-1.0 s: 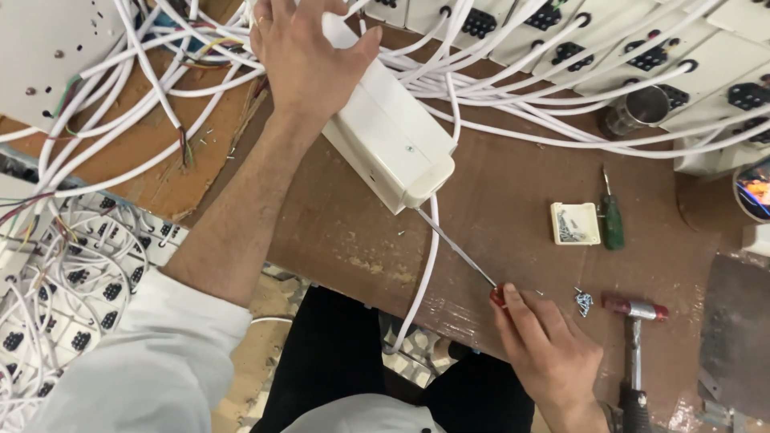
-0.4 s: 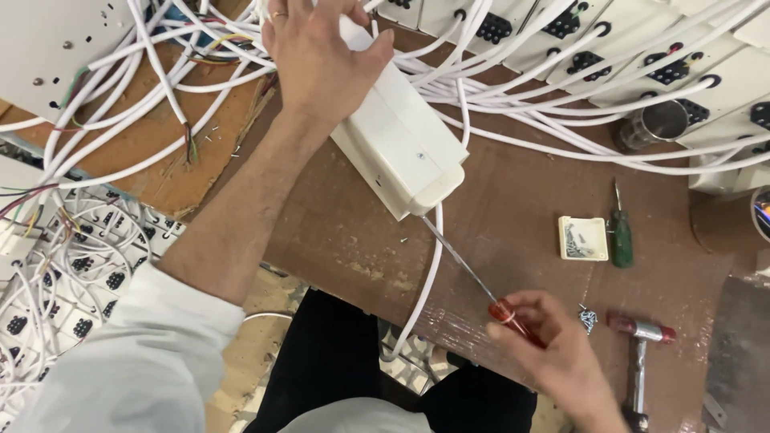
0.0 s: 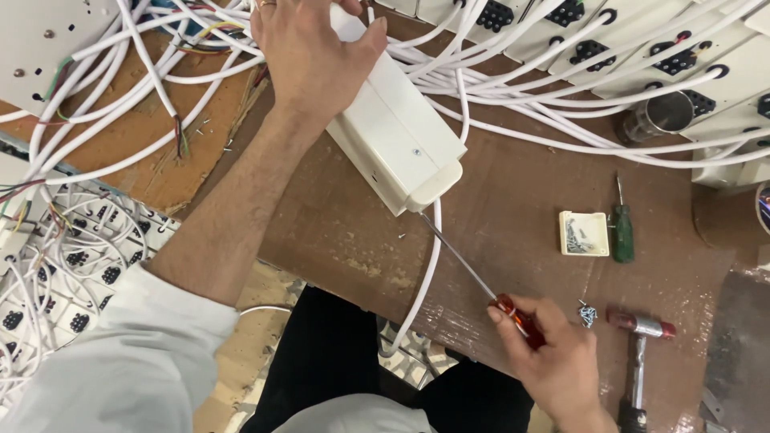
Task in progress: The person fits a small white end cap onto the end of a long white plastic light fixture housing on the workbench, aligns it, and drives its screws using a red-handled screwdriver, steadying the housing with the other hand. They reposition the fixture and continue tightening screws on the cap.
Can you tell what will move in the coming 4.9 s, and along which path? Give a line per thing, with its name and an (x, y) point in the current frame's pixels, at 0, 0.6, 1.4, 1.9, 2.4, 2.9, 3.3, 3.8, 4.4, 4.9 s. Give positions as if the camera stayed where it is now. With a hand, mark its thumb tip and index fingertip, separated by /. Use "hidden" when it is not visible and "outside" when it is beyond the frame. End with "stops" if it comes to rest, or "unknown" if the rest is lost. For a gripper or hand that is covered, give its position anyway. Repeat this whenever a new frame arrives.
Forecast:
red-handled screwdriver: (492, 296) (501, 308) (561, 292) (557, 291) (560, 292) (556, 299) (542, 297) (558, 312) stops
long white fixture housing: (380, 117) (379, 108) (378, 106) (376, 116) (374, 113) (381, 102) (359, 99) stops
small metal screw: (401, 236) (401, 236) (401, 236) (401, 236) (401, 236) (401, 236) (401, 236) (448, 284) (512, 350) hidden
left hand: (376, 32)/(350, 11) (376, 27)/(353, 13) (373, 30)/(344, 16) (361, 38)/(337, 24) (358, 39)/(332, 23) (361, 17)/(334, 0) (357, 182)/(343, 193) (424, 255)/(423, 251) (504, 351)/(501, 341) (587, 340)/(593, 328)
right hand: (498, 315)/(515, 301) (515, 298)/(506, 317) (555, 310)/(574, 294) (555, 303)/(581, 294) (551, 309)/(579, 293) (568, 326)/(591, 303) (534, 331)/(554, 321) (520, 365)/(552, 351) (589, 344)/(596, 337) (606, 343)/(616, 343)

